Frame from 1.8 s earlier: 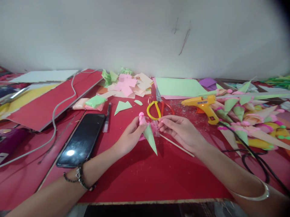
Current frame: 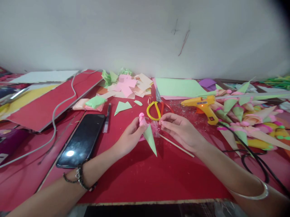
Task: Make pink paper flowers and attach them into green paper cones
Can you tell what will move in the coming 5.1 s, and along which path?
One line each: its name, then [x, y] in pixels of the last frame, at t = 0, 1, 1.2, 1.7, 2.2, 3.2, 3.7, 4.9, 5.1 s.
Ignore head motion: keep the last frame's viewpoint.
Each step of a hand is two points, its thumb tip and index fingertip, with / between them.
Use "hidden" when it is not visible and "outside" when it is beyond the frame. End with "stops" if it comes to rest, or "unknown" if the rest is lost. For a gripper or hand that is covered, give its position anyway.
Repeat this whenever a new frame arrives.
pink paper flower in green cone: [148, 132] [155, 135] [154, 135] [154, 135] [153, 135] [150, 133] stops
left hand: [148, 123]/[149, 122] [155, 130]/[156, 121] [155, 130]/[156, 120] [155, 133]/[156, 121] [155, 130]/[156, 121] [148, 124]/[149, 123] [149, 124]/[150, 122] [150, 125]/[150, 123] [150, 125]/[150, 124]
right hand: [162, 122]/[162, 121] [158, 130]/[157, 129] [158, 129]/[156, 127] [157, 130]/[156, 127] [158, 128]/[156, 126] [157, 130]/[152, 126] [156, 130]/[151, 129] [161, 120]/[158, 119] [159, 122]/[158, 120]

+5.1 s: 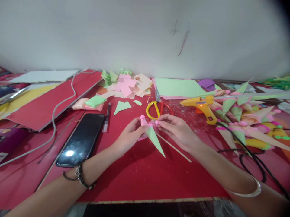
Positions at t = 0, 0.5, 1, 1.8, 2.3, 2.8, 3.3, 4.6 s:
left hand: [149, 124]/[149, 124] [149, 124]/[150, 122] [149, 125]/[150, 122] [149, 126]/[150, 123] [143, 127]/[150, 119] [147, 126]/[152, 120] [147, 127]/[152, 120] [153, 128]/[155, 122]
right hand: [158, 121]/[157, 119] [158, 124]/[159, 122] [160, 121]/[162, 126] [161, 120]/[162, 126] [161, 120]/[157, 122] [161, 120]/[160, 126] [161, 122]/[162, 123] [157, 125]/[155, 125]

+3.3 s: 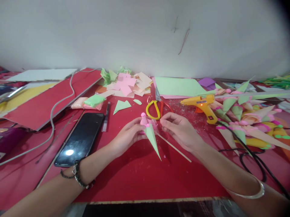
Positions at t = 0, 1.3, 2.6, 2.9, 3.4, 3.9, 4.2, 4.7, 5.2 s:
pink paper flower in green cone: [150, 132] [153, 133] [135, 127] [135, 128] [136, 129] [138, 130] stops
left hand: [147, 126]/[152, 119] [152, 128]/[155, 121] [136, 119]/[141, 122] [140, 118]/[142, 125] [142, 117]/[144, 124] [143, 118]/[146, 122] stops
right hand: [161, 121]/[162, 123] [157, 125]/[155, 125] [166, 157]/[164, 159] [163, 128]/[163, 129] [156, 126]/[155, 127] [153, 130]/[150, 130] [155, 127]/[153, 130] [161, 119]/[158, 120] [159, 122]/[160, 125]

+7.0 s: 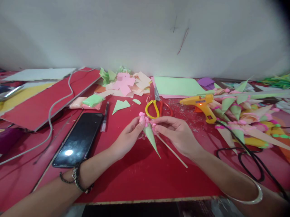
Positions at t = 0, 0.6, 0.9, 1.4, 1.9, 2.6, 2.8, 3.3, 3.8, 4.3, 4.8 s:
pink paper flower in green cone: [148, 131] [151, 135] [151, 136] [146, 131] stops
left hand: [145, 121]/[150, 122] [150, 125]/[153, 124] [152, 127]/[155, 124] [144, 121]/[149, 121] stops
right hand: [155, 127]/[154, 123] [153, 129]/[151, 128] [152, 128]/[153, 126] [160, 121]/[161, 123] [156, 128]/[151, 125] [162, 116]/[159, 118] [163, 114]/[159, 116] [161, 118]/[162, 116] [162, 119]/[160, 117] [162, 119]/[159, 114] [161, 119]/[157, 115]

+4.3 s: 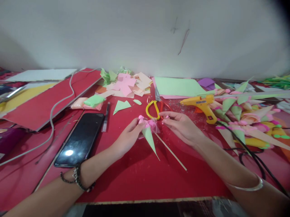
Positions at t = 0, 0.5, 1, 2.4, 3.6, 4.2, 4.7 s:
pink paper flower in green cone: [147, 132] [147, 132] [146, 132] [146, 132] [148, 133] [154, 136] [154, 137]
left hand: [146, 122]/[149, 122] [147, 122]/[149, 122] [146, 121]/[149, 121] [145, 122]/[148, 122] [146, 122]/[150, 122] [151, 127]/[156, 121] [152, 129]/[157, 124]
right hand: [162, 120]/[159, 114] [162, 119]/[158, 115] [162, 121]/[157, 119] [164, 117]/[163, 120] [161, 120]/[160, 117] [156, 128]/[152, 126] [155, 130]/[153, 125]

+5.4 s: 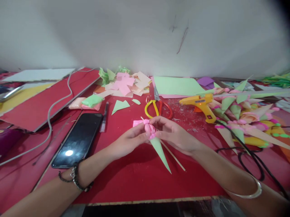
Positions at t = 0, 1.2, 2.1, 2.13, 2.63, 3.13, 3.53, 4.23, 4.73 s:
pink paper flower in green cone: [154, 140] [150, 155] [145, 142] [144, 140] [138, 130] [168, 126] [237, 124] [234, 126] hidden
left hand: [151, 133]/[157, 129] [163, 159]/[160, 155] [157, 154]/[155, 141] [156, 152]/[154, 140] [148, 136]/[145, 129] [147, 138]/[149, 122] [147, 130]/[150, 126] [147, 134]/[150, 130] [145, 139]/[150, 136]
right hand: [155, 133]/[150, 125] [147, 153]/[142, 153] [141, 149]/[146, 148] [141, 148]/[146, 148] [139, 143]/[142, 147] [176, 140]/[177, 149] [238, 141]/[237, 155] [238, 123]/[240, 130] [240, 117]/[248, 120]

